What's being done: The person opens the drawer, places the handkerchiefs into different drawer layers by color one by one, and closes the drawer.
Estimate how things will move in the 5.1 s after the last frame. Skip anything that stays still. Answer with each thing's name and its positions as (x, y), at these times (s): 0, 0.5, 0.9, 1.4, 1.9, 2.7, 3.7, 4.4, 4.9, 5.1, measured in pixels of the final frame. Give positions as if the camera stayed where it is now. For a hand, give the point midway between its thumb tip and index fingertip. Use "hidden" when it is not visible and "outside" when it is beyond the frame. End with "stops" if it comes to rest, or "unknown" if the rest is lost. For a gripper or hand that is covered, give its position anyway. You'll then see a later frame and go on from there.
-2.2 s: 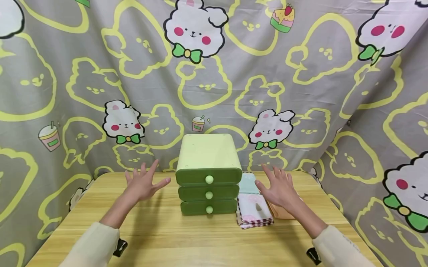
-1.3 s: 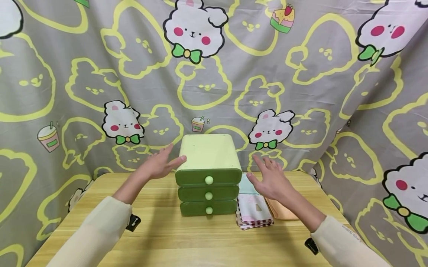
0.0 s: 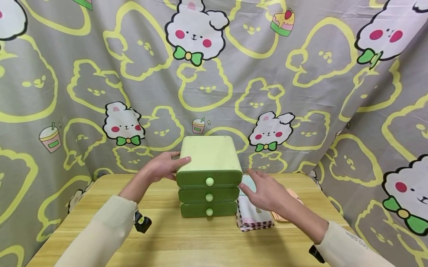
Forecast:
top green drawer: (209, 178) (209, 178) (209, 178) (209, 178) (209, 177) (208, 177) (208, 184) (209, 192) (210, 201) (211, 204)
right hand: (245, 178) (232, 195) (219, 196) (208, 188) (208, 182) (206, 182) (208, 191) (208, 204) (208, 215) (209, 219)

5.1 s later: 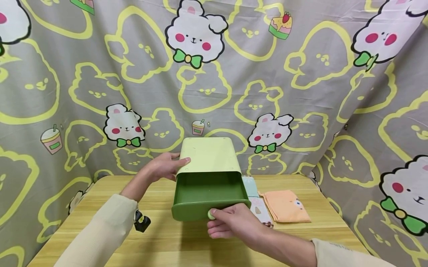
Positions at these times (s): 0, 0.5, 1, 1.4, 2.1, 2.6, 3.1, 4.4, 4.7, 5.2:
right hand: (208, 219) (207, 222) (207, 224) (208, 226) (217, 227) (230, 193) (257, 164) (297, 188) (301, 190) (301, 196)

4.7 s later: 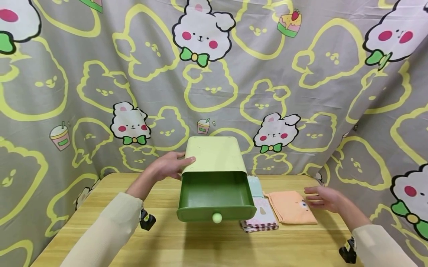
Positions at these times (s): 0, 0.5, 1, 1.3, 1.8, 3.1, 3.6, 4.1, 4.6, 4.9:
orange handkerchief: (292, 207) (292, 207) (292, 207) (290, 207) (290, 207) (289, 199) (287, 192) (280, 184) (275, 170) (271, 161)
right hand: (307, 191) (307, 198) (306, 201) (303, 201) (301, 201) (297, 193) (295, 184) (289, 176) (286, 159) (283, 148)

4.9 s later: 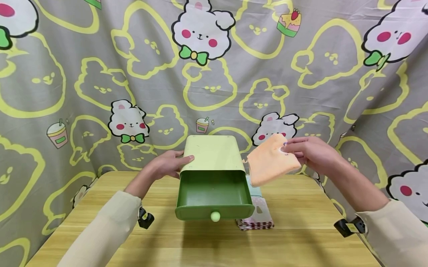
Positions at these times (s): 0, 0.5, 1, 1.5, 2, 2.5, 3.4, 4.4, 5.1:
orange handkerchief: (271, 160) (259, 156) (232, 158) (206, 171) (208, 185) (213, 195) (215, 191) (214, 188) (212, 188)
right hand: (282, 148) (268, 144) (244, 145) (217, 154) (216, 170) (225, 184) (229, 191) stops

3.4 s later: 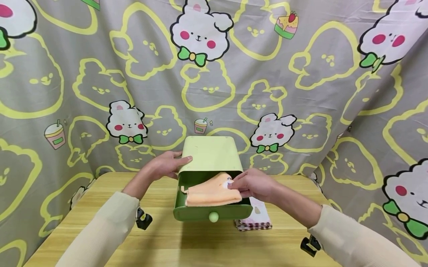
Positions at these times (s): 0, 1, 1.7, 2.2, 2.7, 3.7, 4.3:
orange handkerchief: (213, 191) (214, 188) (211, 188) (209, 185) (211, 186) (215, 181) (215, 181)
right hand: (228, 192) (228, 191) (230, 190) (225, 186) (226, 186) (231, 176) (213, 209)

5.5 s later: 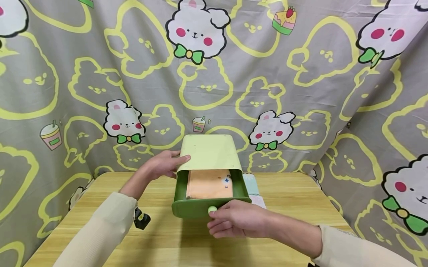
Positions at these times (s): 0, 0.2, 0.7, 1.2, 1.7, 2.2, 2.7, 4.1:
top green drawer: (210, 204) (210, 201) (209, 193) (209, 183) (209, 175) stops
right hand: (208, 221) (208, 214) (208, 202) (209, 189) (208, 182) (208, 181) (208, 182) (208, 199)

